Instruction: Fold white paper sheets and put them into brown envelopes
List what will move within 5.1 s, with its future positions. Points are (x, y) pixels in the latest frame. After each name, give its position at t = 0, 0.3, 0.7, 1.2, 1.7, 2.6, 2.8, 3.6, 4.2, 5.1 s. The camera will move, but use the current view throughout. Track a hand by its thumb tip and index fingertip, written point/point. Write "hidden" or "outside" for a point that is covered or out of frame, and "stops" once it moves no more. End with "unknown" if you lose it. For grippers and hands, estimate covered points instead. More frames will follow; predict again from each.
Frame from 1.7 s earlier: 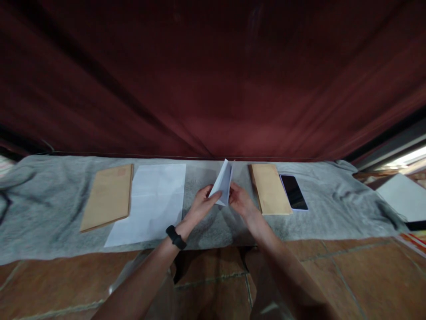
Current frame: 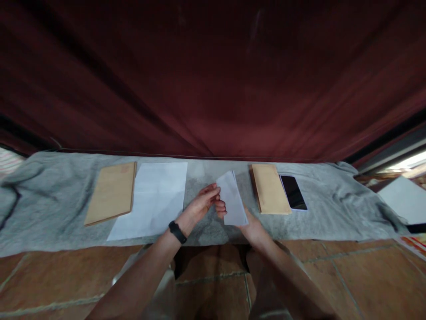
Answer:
folded white paper sheet: (231, 199) (222, 194) (226, 192) (224, 192) (225, 195) (225, 198) (225, 199) (225, 201) (231, 191) (222, 204)
left hand: (222, 189)/(221, 191) (214, 184)/(212, 185) (219, 195)/(214, 184) (217, 206)/(215, 190) (204, 200)/(206, 193) (230, 222)/(224, 204) (234, 229)/(225, 209) (238, 239)/(236, 218) (225, 218)/(232, 203) (210, 206)/(205, 194)
right hand: (225, 197)/(221, 201) (229, 191)/(224, 196) (232, 195)/(232, 194) (231, 194)/(232, 190) (233, 196)/(236, 186) (232, 195)/(230, 186) (216, 199)/(210, 193) (223, 186)/(221, 179) (240, 180)/(241, 181) (238, 205)/(242, 211)

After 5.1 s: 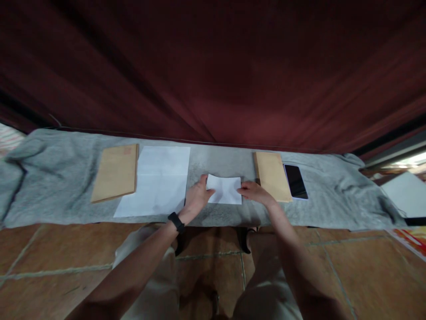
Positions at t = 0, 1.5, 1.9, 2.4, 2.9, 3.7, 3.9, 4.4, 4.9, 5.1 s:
brown envelope: (116, 172) (116, 172) (115, 171) (81, 175) (156, 181) (166, 187) stops
left hand: (212, 190)/(207, 179) (194, 178)/(185, 166) (123, 180)/(100, 181) (79, 183)/(79, 181) (176, 187)/(169, 189) (220, 206)/(217, 192) (228, 201)/(218, 185) (226, 205)/(217, 188) (194, 204)/(191, 175) (186, 207)/(190, 175)
right hand: (239, 191)/(243, 197) (216, 199)/(216, 184) (215, 200)/(216, 184) (215, 199)/(216, 184) (215, 199)/(216, 183) (218, 198)/(216, 184) (222, 196)/(217, 184) (230, 191)/(233, 179) (222, 197)/(222, 184) (222, 198)/(221, 185)

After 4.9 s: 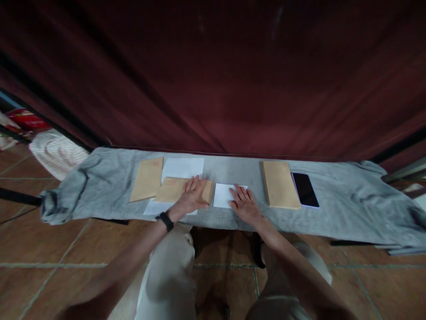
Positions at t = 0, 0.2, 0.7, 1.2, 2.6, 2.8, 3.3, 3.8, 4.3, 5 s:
folded white paper sheet: (230, 196) (230, 196) (230, 196) (231, 197) (230, 197) (231, 197) (231, 195) (232, 196) (231, 196) (241, 196)
left hand: (207, 206)/(205, 181) (199, 209)/(204, 181) (200, 209)/(206, 181) (201, 207)/(206, 178) (238, 218)/(233, 197) (237, 218)/(232, 197) (234, 207)/(232, 192) (234, 210)/(233, 197) (225, 208)/(232, 200) (225, 184)/(225, 187)
right hand: (231, 202)/(231, 190) (232, 202)/(231, 191) (226, 200)/(226, 189) (221, 205)/(220, 193) (240, 199)/(243, 187) (240, 202)/(241, 190) (239, 208)/(241, 196) (239, 202)/(240, 192) (241, 202)/(243, 191) (257, 185)/(252, 185)

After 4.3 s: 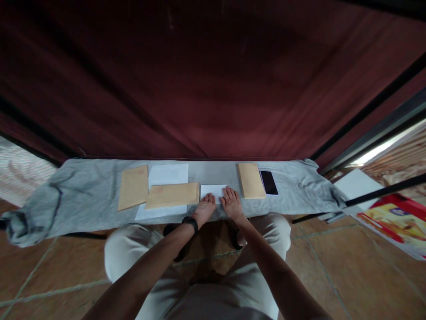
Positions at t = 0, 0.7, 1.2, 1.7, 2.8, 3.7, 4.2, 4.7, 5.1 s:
left hand: (210, 205)/(216, 198) (209, 185)/(209, 187) (207, 187)/(209, 188) (219, 212)/(217, 200) unknown
right hand: (222, 199)/(223, 189) (234, 183)/(230, 184) (220, 198)/(219, 190) (219, 199)/(219, 190) (215, 197)/(213, 190) (217, 200)/(212, 191) (225, 198)/(227, 189) (219, 199)/(222, 189) (217, 201)/(222, 190)

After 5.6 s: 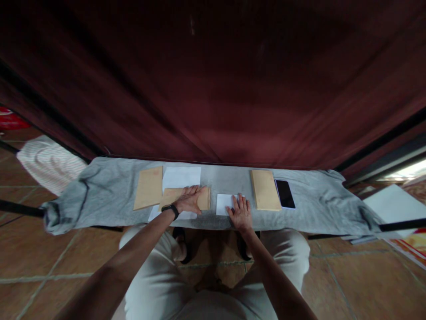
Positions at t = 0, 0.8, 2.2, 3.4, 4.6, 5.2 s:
left hand: (199, 215)/(204, 189) (206, 214)/(207, 186) (203, 215)/(211, 190) (214, 228)/(221, 213) (205, 224)/(220, 210) (204, 221)/(220, 209)

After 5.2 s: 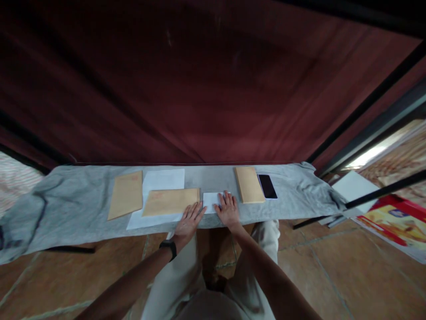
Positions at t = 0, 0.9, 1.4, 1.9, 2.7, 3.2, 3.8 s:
left hand: (191, 222)/(206, 207) (195, 225)/(206, 209) (212, 218)/(210, 206) (213, 226)/(209, 211) (200, 218)/(198, 198) (184, 217)/(189, 191) (187, 216)/(195, 189)
right hand: (216, 206)/(220, 194) (216, 206)/(220, 195) (212, 205)/(210, 197) (205, 205)/(202, 197) (221, 204)/(222, 194) stops

